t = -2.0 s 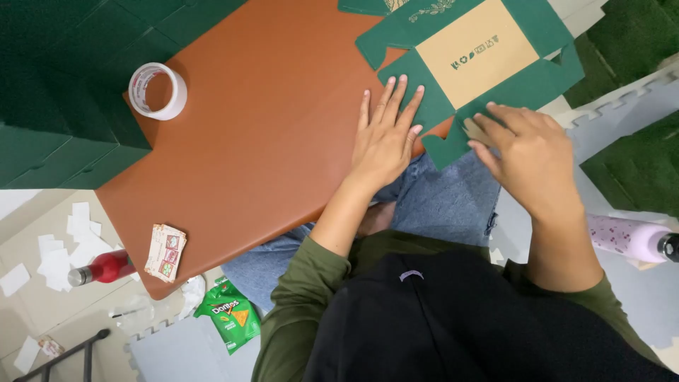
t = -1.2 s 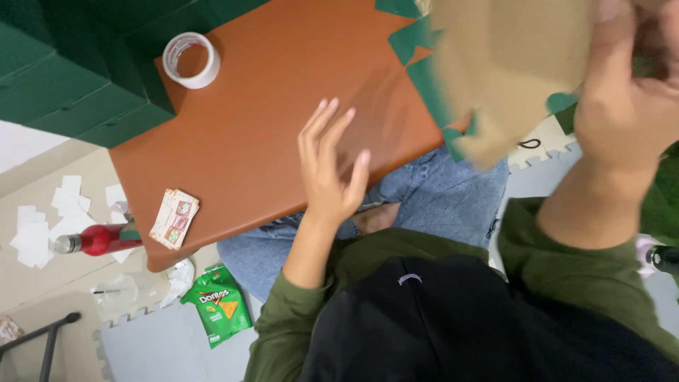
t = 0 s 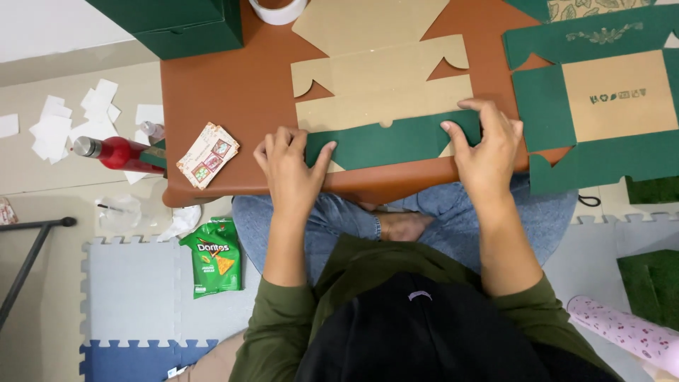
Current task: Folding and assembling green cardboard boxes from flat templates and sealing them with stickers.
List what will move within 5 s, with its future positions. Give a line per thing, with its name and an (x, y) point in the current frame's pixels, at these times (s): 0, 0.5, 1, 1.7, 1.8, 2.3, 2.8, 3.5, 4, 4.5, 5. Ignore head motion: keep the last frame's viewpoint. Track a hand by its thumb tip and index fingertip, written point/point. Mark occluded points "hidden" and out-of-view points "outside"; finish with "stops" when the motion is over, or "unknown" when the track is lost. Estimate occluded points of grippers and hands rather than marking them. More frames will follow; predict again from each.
green and tan cardboard box template: (382, 85) (384, 89) (384, 93) (382, 88) (381, 87) (382, 89) (382, 94) (391, 108) stops
left hand: (332, 146)/(311, 146) (317, 143)/(315, 136) (307, 144)/(316, 137) (304, 142)/(313, 137) (304, 142)/(312, 137) (304, 142)/(314, 135) (328, 164)/(317, 147) (302, 139)/(291, 155) (326, 140)/(301, 99) (328, 142)/(322, 117) (327, 139)/(319, 118)
right hand: (443, 123)/(459, 108) (451, 137)/(436, 128) (315, 191)/(325, 147) (434, 162)/(459, 124) (400, 167)/(422, 128) (342, 189)/(350, 148) (423, 172)/(452, 113) (478, 103)/(493, 117) (472, 92)/(460, 66) (321, 194)/(330, 142) (448, 154)/(471, 111)

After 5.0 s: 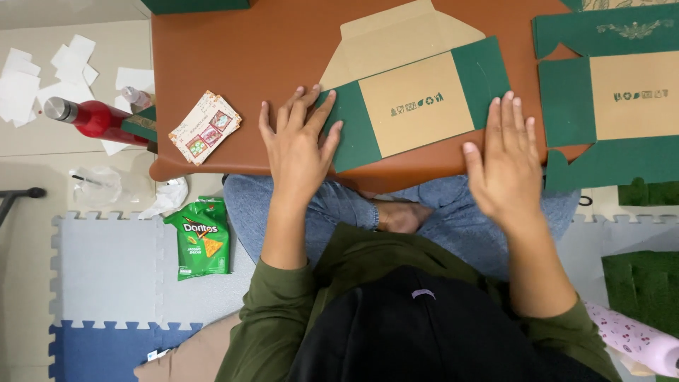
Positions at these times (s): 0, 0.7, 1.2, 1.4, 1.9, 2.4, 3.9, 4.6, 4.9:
green and tan cardboard box template: (412, 93) (410, 93) (403, 80) (394, 82) (401, 99) (408, 101) (404, 100) (364, 111) (377, 106)
left hand: (340, 122)/(333, 98) (353, 130)/(335, 100) (345, 135)/(343, 98) (308, 96)/(314, 63) (406, 92)/(377, 43) (416, 128)/(403, 78) (439, 144)/(433, 127) (286, 169)/(293, 132) (314, 159)/(307, 118)
right hand: (466, 147)/(494, 103) (442, 151)/(464, 113) (458, 86)/(458, 49) (442, 120)/(453, 83) (430, 150)/(474, 109) (430, 96)/(452, 53) (464, 152)/(465, 124) (461, 126)/(468, 118) (476, 123)/(486, 108)

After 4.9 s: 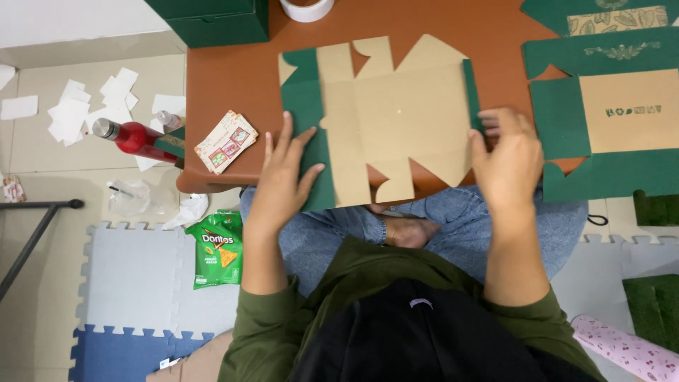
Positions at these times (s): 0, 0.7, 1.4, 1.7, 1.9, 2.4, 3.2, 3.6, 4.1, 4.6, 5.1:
green and tan cardboard box template: (380, 120) (385, 118) (355, 121) (347, 117) (346, 114) (360, 117) (360, 120) (354, 119) (356, 117) (353, 118) (381, 89)
left hand: (322, 167)/(316, 130) (330, 165)/(330, 138) (328, 162)/(325, 137) (325, 161)/(323, 116) (345, 145)/(341, 111) (353, 143)/(346, 106) (379, 345)/outside (334, 134)/(328, 99) (336, 133)/(342, 100) (336, 132)/(339, 95) (348, 152)/(347, 118)
right hand: (474, 136)/(482, 121) (487, 125)/(493, 122) (415, 101)/(420, 69) (321, 173)/(332, 119) (345, 174)/(354, 130) (380, 100)/(387, 76) (393, 102)/(397, 80) (393, 145)/(393, 116) (391, 95)/(396, 76) (365, 200)/(391, 144) (482, 55)/(482, 92)

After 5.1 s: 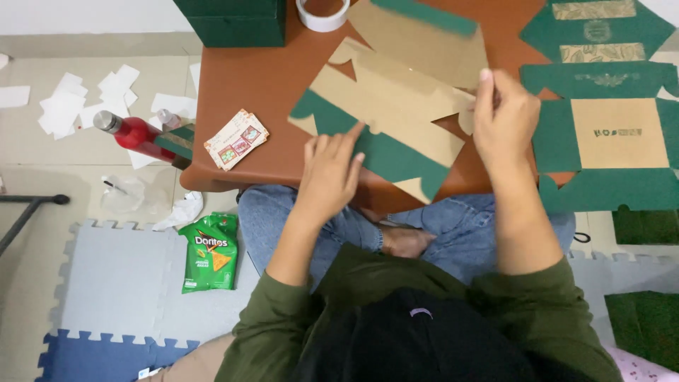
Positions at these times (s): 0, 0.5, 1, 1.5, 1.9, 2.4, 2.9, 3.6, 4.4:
green and tan cardboard box template: (395, 98) (407, 87) (430, 89) (428, 99) (428, 103) (427, 104) stops
left hand: (360, 155)/(361, 123) (396, 165)/(385, 119) (392, 157)/(406, 154) (416, 178)/(409, 157) (439, 175)/(408, 160) (425, 178)/(406, 161) (356, 167)/(342, 135) (386, 144)/(394, 138) (394, 156)/(377, 148)
right hand: (489, 72)/(487, 107) (464, 150)/(459, 109) (510, 156)/(482, 152) (465, 192)/(460, 171) (463, 167)/(452, 146) (462, 185)/(450, 166) (449, 163)/(446, 149) (449, 163)/(446, 149) (448, 166)/(484, 146)

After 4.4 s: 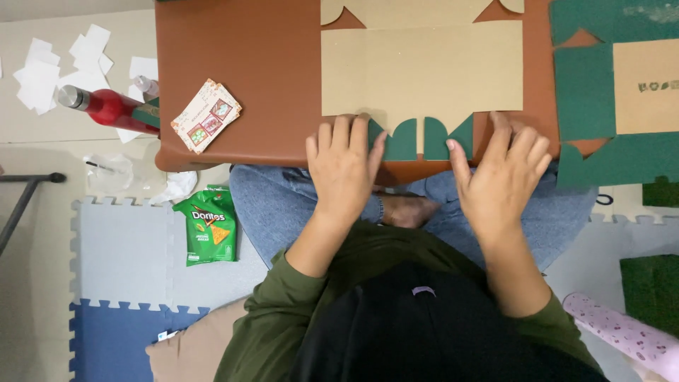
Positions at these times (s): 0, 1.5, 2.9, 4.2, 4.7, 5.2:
green and tan cardboard box template: (422, 68) (407, 69) (424, 62) (422, 67) (425, 57) (425, 62)
left hand: (386, 130)/(364, 122) (378, 136)/(363, 126) (384, 109)/(389, 77) (391, 67)/(398, 39) stops
right hand: (450, 138)/(495, 113) (445, 87)/(455, 52) (445, 66)/(456, 28) (443, 48)/outside (429, 55)/(454, 22) outside

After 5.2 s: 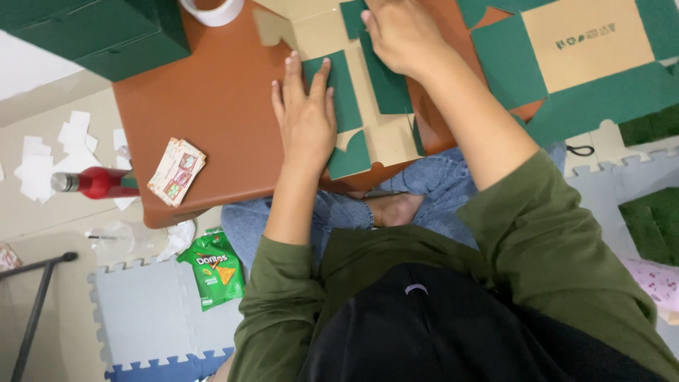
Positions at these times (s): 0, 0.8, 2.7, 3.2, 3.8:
left hand: (327, 91)/(326, 63) (328, 43)/(305, 13) unknown
right hand: (367, 11)/outside (367, 24)/outside (388, 15)/(375, 7) unknown

